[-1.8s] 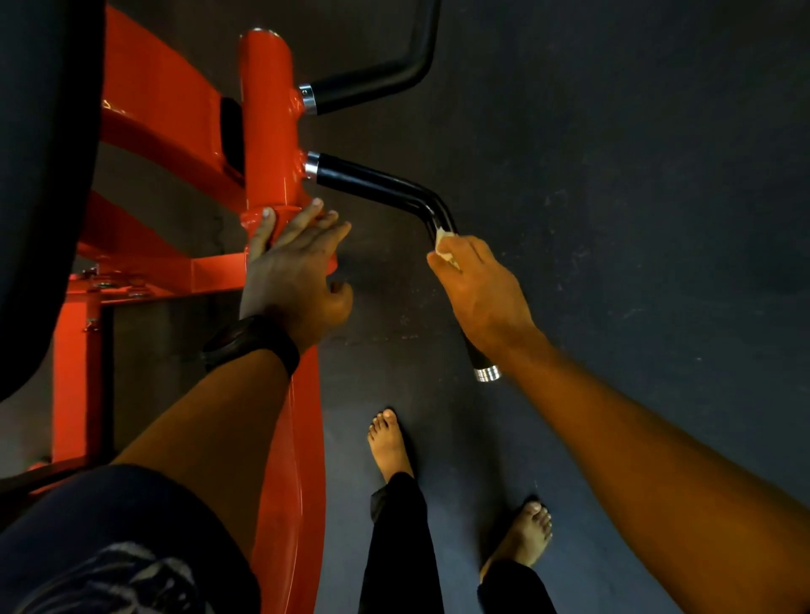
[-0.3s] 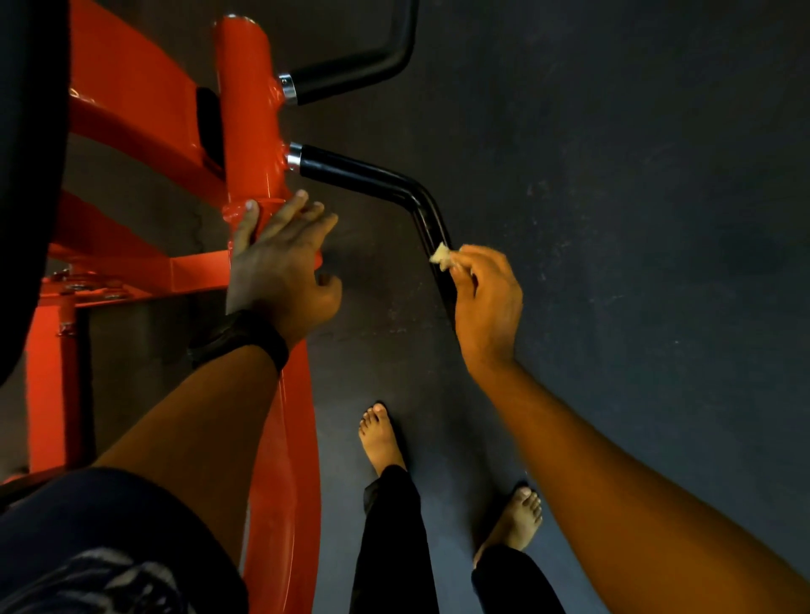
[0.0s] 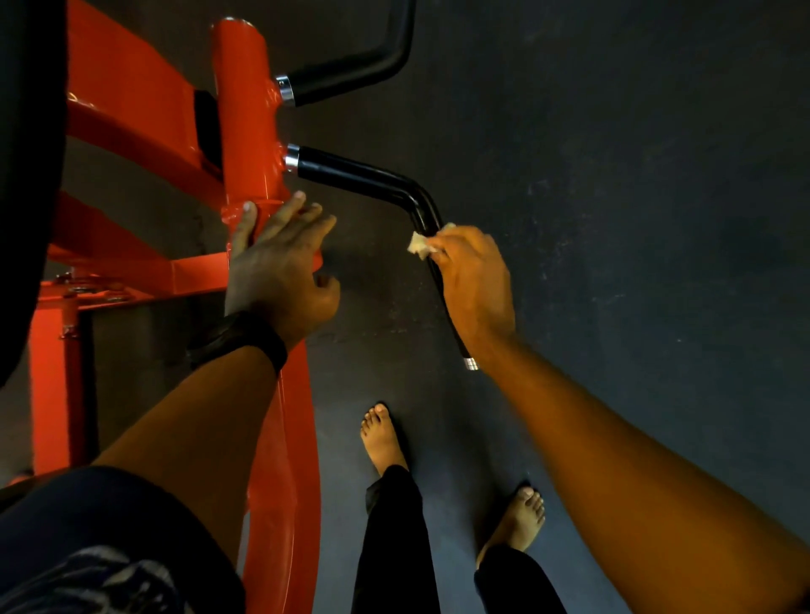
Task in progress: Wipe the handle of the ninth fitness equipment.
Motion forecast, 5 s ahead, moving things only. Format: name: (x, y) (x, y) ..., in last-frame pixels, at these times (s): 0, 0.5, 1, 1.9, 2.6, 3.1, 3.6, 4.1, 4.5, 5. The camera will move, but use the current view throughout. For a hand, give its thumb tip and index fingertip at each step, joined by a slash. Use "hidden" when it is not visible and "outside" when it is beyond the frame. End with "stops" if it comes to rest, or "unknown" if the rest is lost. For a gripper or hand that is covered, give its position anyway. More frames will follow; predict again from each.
small crumpled white wipe: (423, 244) (439, 311) (439, 278) (450, 217) (449, 304) (429, 308) (438, 300) (446, 293) (450, 287) (455, 278)
right hand: (436, 253)/(431, 249) (445, 320)/(435, 310) (459, 299)/(451, 292) (453, 227)/(462, 253) (460, 318)/(458, 322) (447, 318)/(438, 308) (420, 253)/(420, 259) (446, 334)/(446, 331) (453, 362)/(454, 357) (465, 290)/(456, 289)

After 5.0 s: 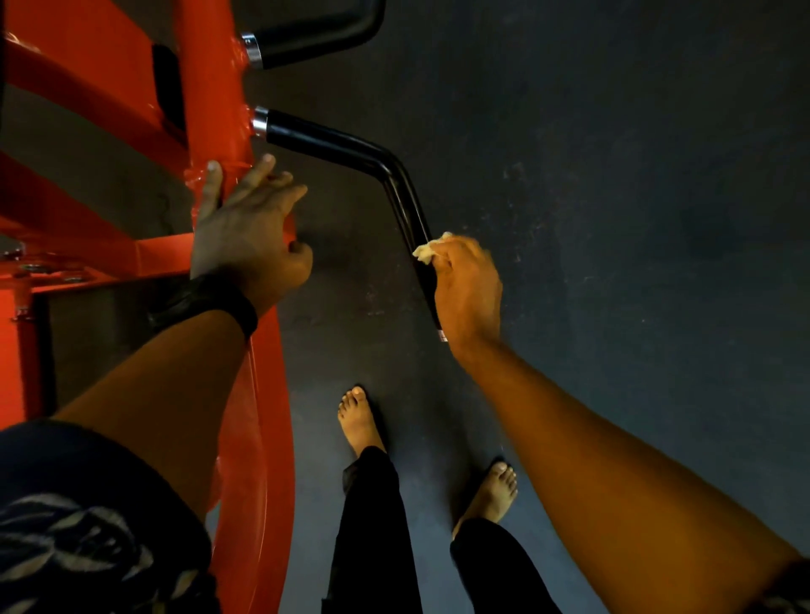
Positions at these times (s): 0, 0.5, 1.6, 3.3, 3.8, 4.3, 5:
small crumpled white wipe: (429, 249) (448, 272) (422, 195) (418, 295) (443, 248) (431, 241) outside
left hand: (301, 241)/(299, 180) (300, 242)/(296, 180) (298, 242)/(298, 184) (297, 242)/(297, 181) (317, 284)/(301, 203) (342, 257)/(333, 208) (318, 9)/(339, 4)
right hand: (438, 261)/(430, 260) (459, 278)/(450, 281) (427, 208)/(422, 220) (423, 301)/(419, 294) (448, 253)/(440, 275) (428, 234)/(431, 234) outside

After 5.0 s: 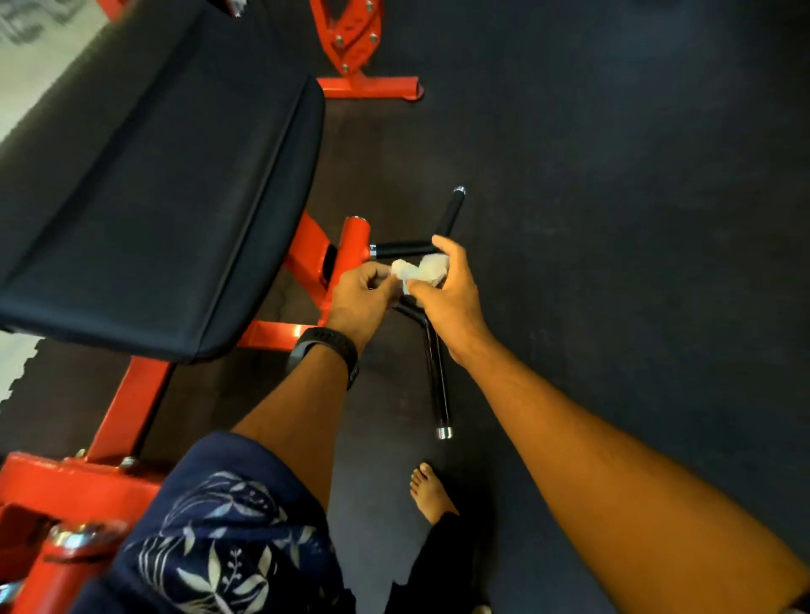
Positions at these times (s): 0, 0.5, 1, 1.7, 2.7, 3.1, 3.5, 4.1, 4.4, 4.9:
small crumpled white wipe: (420, 271) (404, 239) (384, 244) (412, 234) (408, 258) (401, 248) (393, 234) (400, 237) (409, 237) (385, 238)
left hand: (398, 280)/(404, 283) (373, 250)/(374, 240) (371, 265)/(363, 219) (371, 265)/(364, 220) (368, 262)/(363, 219) (375, 254)/(362, 219) (370, 260)/(363, 216) stops
right hand: (408, 280)/(432, 239) (409, 247)/(408, 237) (393, 254)/(390, 251) (406, 236)/(406, 239) (399, 262)/(405, 257) (397, 257)/(399, 252) (397, 247)/(393, 243) (409, 241)/(404, 241) (416, 239)/(413, 241) (395, 238)/(391, 240)

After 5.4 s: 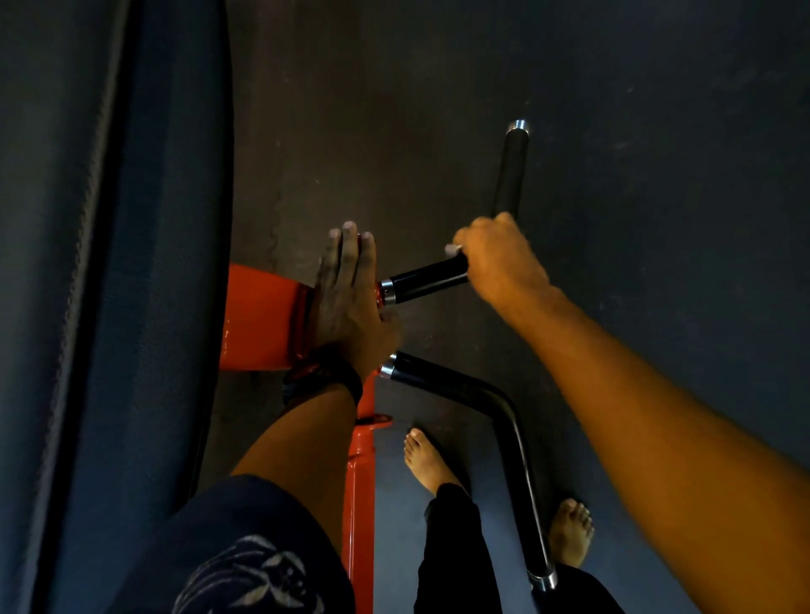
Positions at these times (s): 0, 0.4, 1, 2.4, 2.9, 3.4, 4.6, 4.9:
small crumpled white wipe: (453, 249) (462, 256) (436, 290) (468, 241) (407, 263) (428, 260) (472, 249) (483, 232)
left hand: (385, 307)/(360, 232) (386, 308)/(362, 232) (396, 299)/(360, 235) (384, 306)/(359, 234) (381, 310)/(354, 234) (386, 306)/(358, 228) (399, 323)/(373, 245) (438, 301)/(423, 220)
right hand: (458, 244)/(461, 245) (461, 274)/(457, 259) (424, 296)/(435, 287) (479, 264)/(465, 246) (427, 254)/(422, 251) (440, 257)/(435, 255) (467, 271)/(464, 250) (480, 258)/(471, 247)

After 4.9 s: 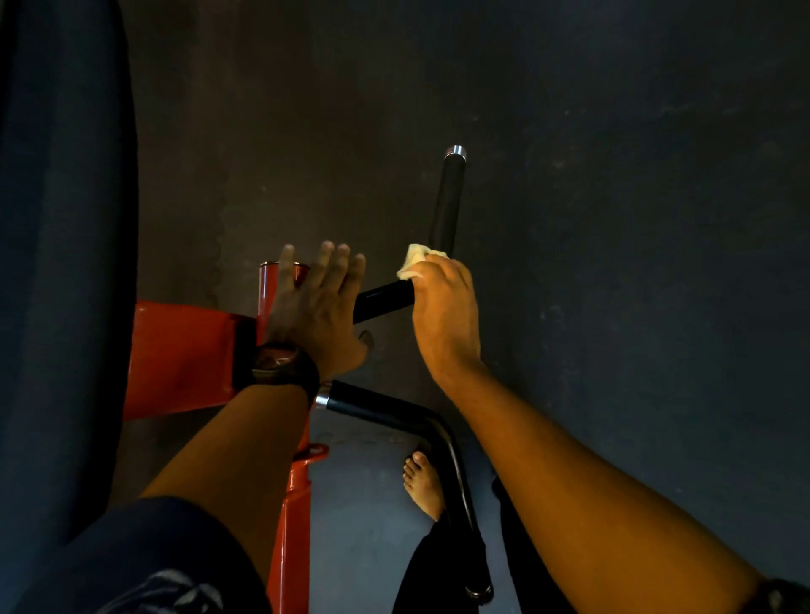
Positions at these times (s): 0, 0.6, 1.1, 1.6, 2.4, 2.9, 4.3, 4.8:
small crumpled white wipe: (420, 260) (439, 227) (437, 218) (453, 220) (452, 270) (409, 255) (437, 211) (461, 218)
left hand: (377, 328)/(360, 247) (359, 325)/(348, 243) (365, 315)/(348, 242) stops
right hand: (417, 285)/(409, 274) (434, 258)/(430, 229) (432, 246)/(435, 220) (457, 228)/(450, 232) (444, 281)/(439, 276) (422, 293)/(404, 279) (438, 241)/(430, 199) (460, 223)/(459, 216)

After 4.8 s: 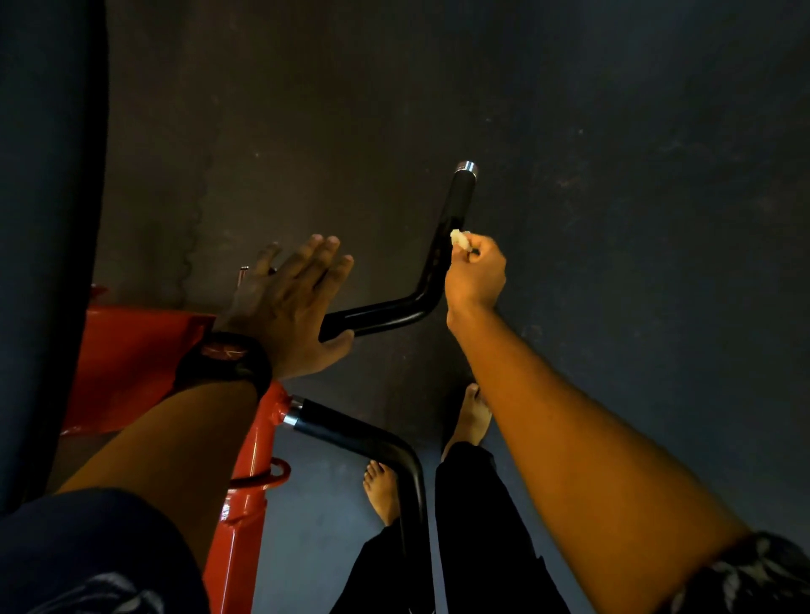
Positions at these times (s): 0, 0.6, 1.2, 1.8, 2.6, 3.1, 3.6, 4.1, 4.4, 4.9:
small crumpled white wipe: (461, 241) (449, 261) (446, 227) (450, 209) (467, 167) (468, 208) (466, 233) (451, 235) (443, 225) (435, 216)
left hand: (347, 330)/(335, 258) (345, 330)/(336, 258) (346, 333)/(337, 260) (350, 341)/(343, 269) (352, 328)/(352, 250) (353, 330)/(350, 256) stops
right hand: (460, 246)/(459, 238) (439, 282)/(438, 263) (430, 249)/(435, 242) (443, 224)/(451, 205) (466, 171)/(456, 182) (466, 222)/(465, 214) (460, 246)/(444, 251) (449, 271)/(444, 235) (454, 256)/(438, 225) (446, 234)/(433, 225)

